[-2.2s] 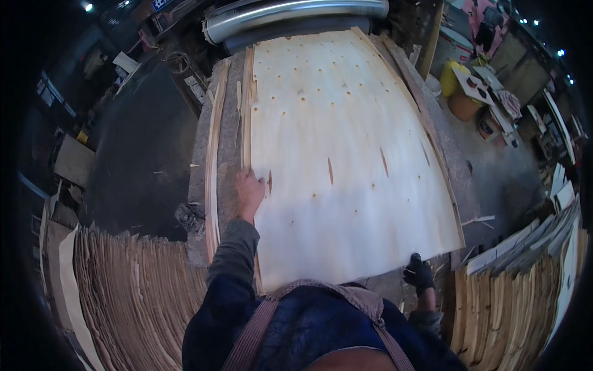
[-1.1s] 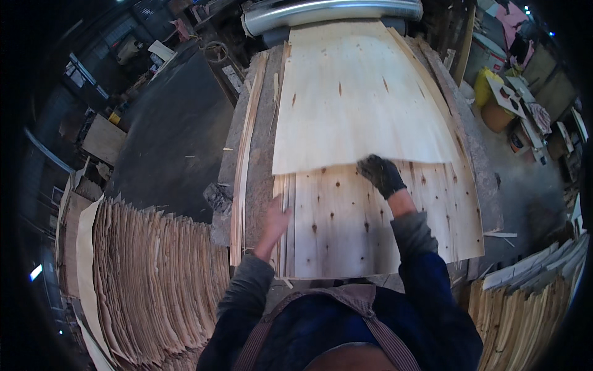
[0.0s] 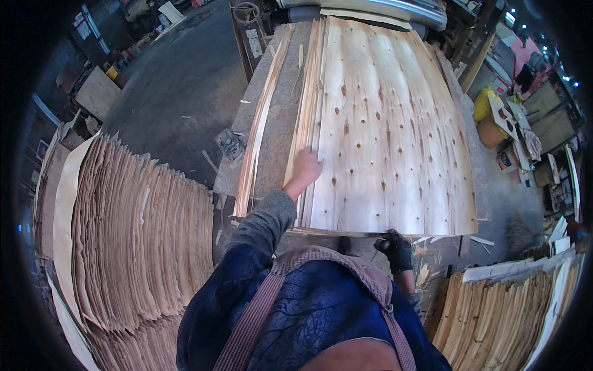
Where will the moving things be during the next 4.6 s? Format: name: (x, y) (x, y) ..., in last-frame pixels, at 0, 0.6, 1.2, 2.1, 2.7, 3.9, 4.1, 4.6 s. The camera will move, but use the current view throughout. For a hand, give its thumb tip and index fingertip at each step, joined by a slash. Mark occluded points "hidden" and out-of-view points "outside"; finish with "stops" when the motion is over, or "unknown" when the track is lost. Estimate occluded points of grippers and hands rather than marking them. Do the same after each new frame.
wavy knotty veneer sheet: (389, 121) (392, 137) (408, 137) (310, 98) (303, 114) (395, 111) (393, 110) (380, 97)
left hand: (320, 163)/(315, 156) (317, 133)/(313, 124) (361, 123)/(364, 123) (200, 194)/(196, 181) (184, 177)/(179, 167) (316, 143)/(307, 125) (292, 146)/(283, 134) (295, 141)/(295, 143)
right hand: (376, 246)/(383, 238) (400, 232)/(387, 238) (455, 227)/(447, 222) (430, 139)/(424, 132) (381, 149)/(377, 146) (403, 215)/(394, 208) (402, 223)/(396, 213) (431, 192)/(426, 189)

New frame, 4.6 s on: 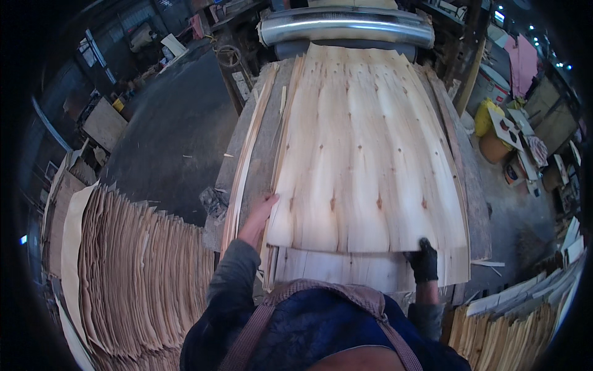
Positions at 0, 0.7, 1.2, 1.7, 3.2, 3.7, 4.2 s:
wavy knotty veneer sheet: (361, 144) (349, 82) (349, 82) hidden hidden hidden hidden
pale veneer sheet with many dark knots: (347, 269) (347, 269) (361, 167) (355, 167) (344, 54) hidden hidden
streaked knotty veneer sheet: hidden hidden hidden (324, 284) (355, 163) (354, 112) (354, 112)
white veneer sheet with grey stripes: hidden hidden hidden hidden (320, 281) (320, 281) (360, 188)
left hand: (277, 196)/(279, 197) (291, 227)/(280, 212) (294, 214)/(296, 195) (274, 209)/(276, 194) (266, 226)/(259, 209) (291, 250)/(279, 232) (290, 248)/(292, 231)
right hand: (423, 240)/(418, 237) (383, 201)/(375, 197) (391, 279)/(383, 287) (388, 270)/(384, 270) (368, 279)/(381, 265) (373, 196)/(366, 191) (368, 293)/(361, 293)

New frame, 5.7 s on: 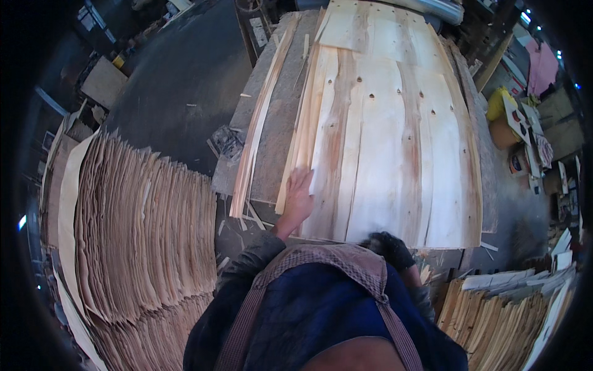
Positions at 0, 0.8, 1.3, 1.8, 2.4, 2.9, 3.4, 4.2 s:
split veneer sheet with brown bands: (389, 139) (386, 117) (403, 77) (392, 42) (392, 42) hidden hidden hidden
orange-flecked veneer sheet: hidden hidden (367, 202) (367, 202) (387, 125) (388, 98) (387, 46) (387, 46)
orange-flecked veneer sheet: hidden hidden hidden hidden hidden (363, 222) (363, 222) (380, 119)
left hand: (310, 194)/(311, 170) (303, 169)/(301, 154) (307, 186)/(294, 166) (306, 181)/(294, 161) (310, 174)/(309, 161) (295, 149)/(291, 136) (306, 179)/(290, 157) (302, 160)/(298, 136)
right hand: (384, 236)/(375, 234) (394, 247)/(390, 245) (398, 152)/(391, 161) (377, 184)/(367, 179) (386, 248)/(383, 244) (383, 214)/(386, 210) (379, 155)/(369, 150) (388, 247)/(385, 239)

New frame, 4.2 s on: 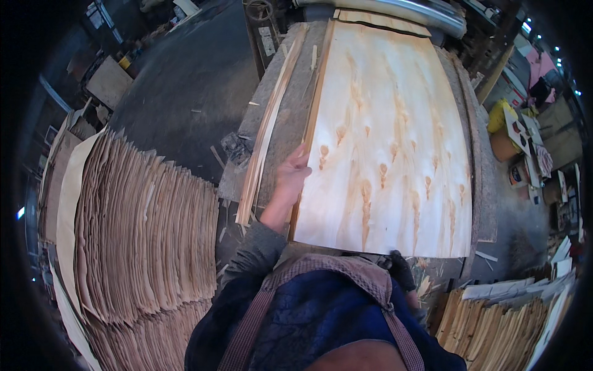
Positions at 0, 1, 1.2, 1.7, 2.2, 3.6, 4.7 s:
orange-flecked veneer sheet: (389, 134) (406, 22) (406, 22) (406, 22) hidden hidden hidden
orange-flecked veneer sheet with holes: hidden (388, 158) (387, 141) (387, 122) (394, 79) hidden hidden
pale veneer sheet with notched edge: hidden hidden hidden (335, 239) (335, 239) (393, 91) (388, 17)
pale veneer sheet with orange streaks: hidden hidden hidden hidden hidden (362, 218) (392, 124)
left hand: (311, 172)/(307, 148) (308, 185)/(305, 163) (313, 181)/(315, 157) (295, 168)/(287, 149) (309, 200)/(298, 181) (308, 197)/(296, 175) (306, 178)/(304, 149)
right hand: (391, 257)/(388, 250) (378, 217)/(367, 213) (380, 249)/(372, 243) (393, 231)/(387, 230) (391, 159)/(383, 154) (390, 184)/(384, 183) (385, 255)/(382, 248)

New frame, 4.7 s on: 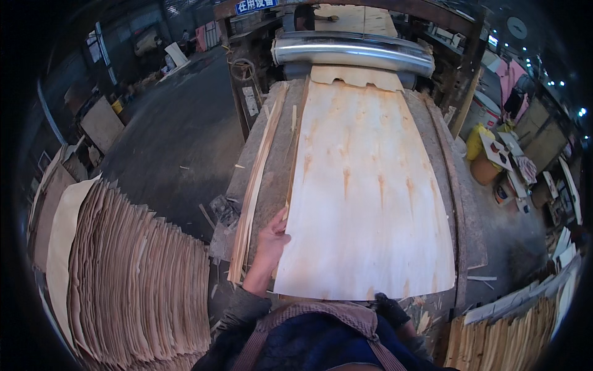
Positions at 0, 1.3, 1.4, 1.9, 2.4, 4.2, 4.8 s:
pale veneer sheet with orange streaks: (366, 181) (355, 93) (355, 93) hidden hidden hidden hidden
pale veneer sheet with orange streaks: hidden (367, 194) (365, 192) (366, 186) (365, 162) hidden hidden
brown-striped wavy veneer sheet: hidden hidden hidden hidden (348, 281) (357, 169) (357, 125)
thin wood splinter: hidden (307, 188) (307, 188) (304, 197) hidden (236, 233) (236, 233)
left hand: (291, 238)/(288, 212) (296, 248)/(294, 236) (295, 245)/(293, 233) (295, 206)/(302, 193) (252, 220)/(249, 207) (280, 243)/(269, 228) (293, 271)/(279, 253)
right hand: (375, 301)/(372, 294) (363, 303)/(356, 295) (368, 307)/(363, 299) (377, 312)/(371, 303) (368, 268)/(367, 260) (372, 254)/(366, 252) (362, 207)/(353, 203)

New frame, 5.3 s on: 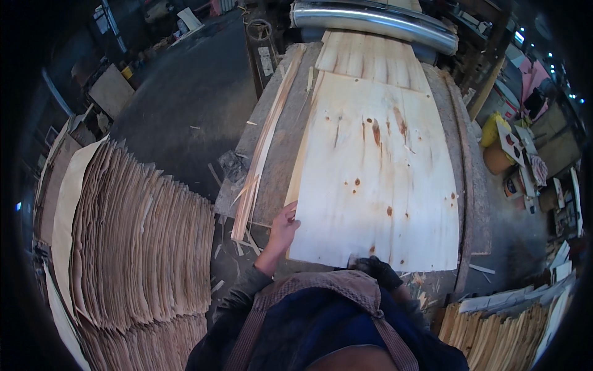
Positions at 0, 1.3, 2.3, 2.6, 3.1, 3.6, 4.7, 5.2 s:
white veneer sheet with brown knots: (375, 162) (374, 84) hidden hidden hidden hidden hidden hidden
white veneer sheet with brown knots: hidden (372, 186) (376, 134) (376, 117) (374, 141) stops
long dark wooden stick: (468, 162) (468, 162) (468, 162) (468, 162) (468, 162) (468, 162) (460, 161) (464, 94)
left hand: (300, 223)/(300, 202) (299, 236)/(287, 217) (287, 208)/(278, 193) (298, 233)/(287, 215) (285, 212)/(274, 202) (305, 210)/(292, 194) (308, 208)/(297, 193) unknown
right hand: (373, 258)/(362, 261) (373, 187)/(365, 182) (387, 232)/(382, 230) (388, 198)/(384, 197) (380, 250)/(370, 253) (399, 257)/(403, 251) (433, 278)/(426, 272) (431, 255)/(428, 244)

